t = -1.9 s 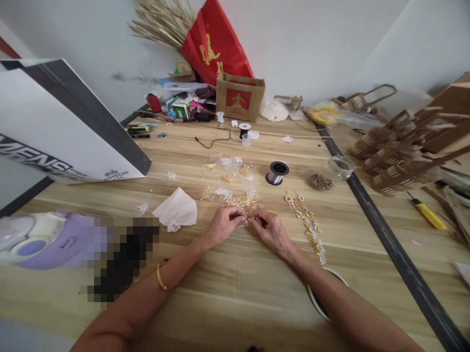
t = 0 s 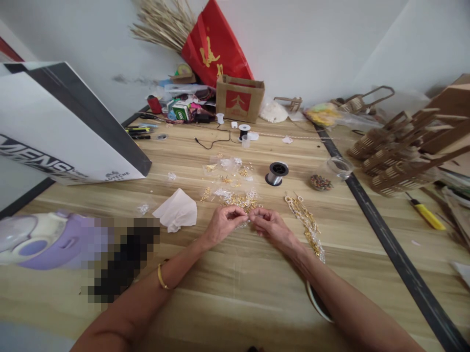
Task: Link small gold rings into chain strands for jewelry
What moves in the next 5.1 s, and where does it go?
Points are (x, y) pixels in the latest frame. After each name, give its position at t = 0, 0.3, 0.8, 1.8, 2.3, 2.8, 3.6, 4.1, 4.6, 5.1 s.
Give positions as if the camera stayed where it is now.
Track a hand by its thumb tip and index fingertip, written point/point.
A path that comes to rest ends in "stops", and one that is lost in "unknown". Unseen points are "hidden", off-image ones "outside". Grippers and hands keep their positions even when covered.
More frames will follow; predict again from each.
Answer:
left hand: (249, 219)/(247, 220) (249, 215)/(245, 218) (243, 209)/(237, 212) (248, 218)/(243, 218) (250, 224)/(244, 223) (249, 224)/(245, 227) (246, 215)/(243, 217) (243, 216)/(242, 218) (241, 215)/(240, 217) (247, 217)/(244, 215)
right hand: (250, 218)/(250, 221) (249, 218)/(249, 221) (251, 216)/(253, 220) (253, 214)/(254, 218) (254, 215)/(253, 218) (251, 216)/(252, 221) (250, 216)/(251, 218) (250, 221)/(249, 227) (247, 225)/(249, 233) (250, 217)/(251, 221)

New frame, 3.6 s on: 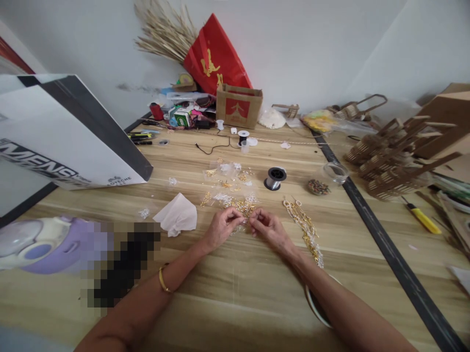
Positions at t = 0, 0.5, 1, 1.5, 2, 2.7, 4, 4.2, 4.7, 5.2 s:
short gold ring chain strand: (244, 224) (242, 225) (242, 226) (244, 226) (243, 226) (242, 225) (244, 224) (238, 226) (245, 227) (239, 239)
left hand: (245, 220)/(243, 221) (243, 220)/(241, 222) (240, 219)/(239, 222) (246, 221)/(243, 219) (245, 225)/(243, 224) (246, 222)/(242, 220) (244, 223)/(243, 226) (243, 218)/(239, 223) (247, 227)/(244, 231) (236, 245)/(238, 248)
right hand: (249, 220)/(250, 222) (249, 225)/(248, 231) (246, 229)/(248, 237) (249, 221)/(250, 225) (248, 223)/(251, 228) (251, 219)/(253, 224) (259, 213)/(259, 216) (259, 211)/(258, 214) (245, 228)/(244, 227) (250, 236)/(244, 240)

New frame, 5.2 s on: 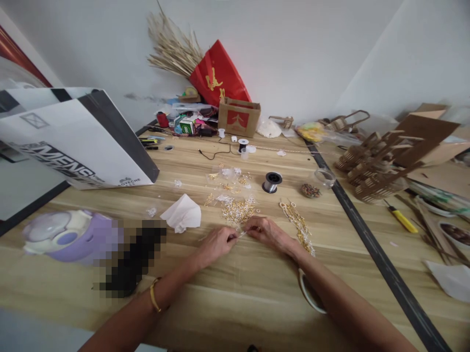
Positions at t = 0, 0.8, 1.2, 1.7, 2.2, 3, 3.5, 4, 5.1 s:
white-handled scissors: (306, 286) (306, 286) (305, 274) (306, 272) (280, 256) (295, 242) (300, 244) (283, 256) (267, 252)
short gold ring chain strand: (241, 234) (242, 238) (243, 237) (243, 237) (243, 237) (251, 226) (250, 231) (239, 240) (237, 242)
left hand: (238, 240)/(240, 243) (237, 250)/(237, 249) (238, 250)/(238, 251) (237, 253)/(235, 257) (227, 255)/(228, 262) (249, 235)/(247, 240) (246, 235)/(246, 239) (246, 232)/(245, 235) (245, 233)/(244, 235)
right hand: (250, 231)/(245, 235) (273, 233)/(266, 228) (307, 265)/(302, 251) (319, 283)/(306, 268) (289, 268)/(279, 253) (289, 258)/(281, 241) (293, 259)/(283, 244) (281, 270)/(272, 252) (268, 264)/(263, 254)

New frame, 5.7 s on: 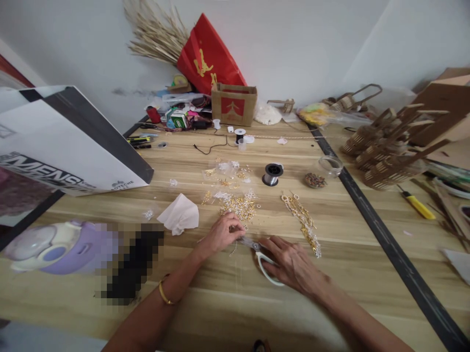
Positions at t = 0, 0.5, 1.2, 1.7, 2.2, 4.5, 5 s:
white-handled scissors: (262, 253) (261, 253) (262, 255) (266, 259) (290, 287) stops
right hand: (266, 260)/(259, 247) (264, 261)/(257, 248) (264, 263)/(256, 250) (270, 266)/(261, 257) (298, 293)/(285, 286) (281, 197)/(266, 188) (257, 268)/(254, 271)

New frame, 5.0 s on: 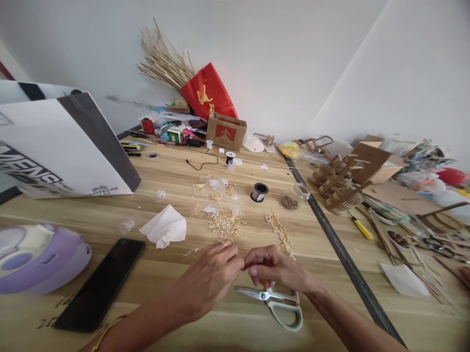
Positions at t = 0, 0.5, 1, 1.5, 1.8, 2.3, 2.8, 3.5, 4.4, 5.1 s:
short gold ring chain strand: (224, 257) (224, 257) (224, 257) (224, 257) (224, 257) (223, 258) (218, 258) stops
left hand: (237, 271)/(239, 277) (245, 266)/(245, 272) (231, 253)/(236, 257) (230, 246)/(229, 250) (226, 247)/(224, 251) (218, 265)/(217, 269) (210, 261)/(209, 266) (203, 262)/(208, 266) (207, 258)/(205, 264) (202, 260)/(203, 265)
right hand: (249, 271)/(245, 278) (265, 272)/(267, 281) (241, 259)/(239, 258) (235, 246)/(235, 251) (240, 246)/(238, 251) (238, 262)/(230, 262) (237, 263)/(229, 261) (238, 263)/(230, 262) (238, 260)/(229, 258) (241, 256)/(237, 258)

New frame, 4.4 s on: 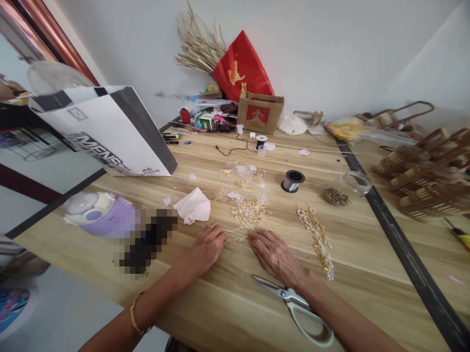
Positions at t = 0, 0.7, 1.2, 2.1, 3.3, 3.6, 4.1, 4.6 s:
left hand: (225, 239)/(224, 245) (220, 241)/(221, 245) (259, 228)/(260, 225) (256, 234)/(258, 238) (254, 230)/(254, 236) (242, 210)/(243, 213) (247, 213)/(247, 216) (245, 211)/(246, 215)
right hand: (256, 249)/(247, 245) (259, 245)/(254, 246) (270, 232)/(268, 236) (263, 236)/(260, 239) (264, 234)/(260, 239) stops

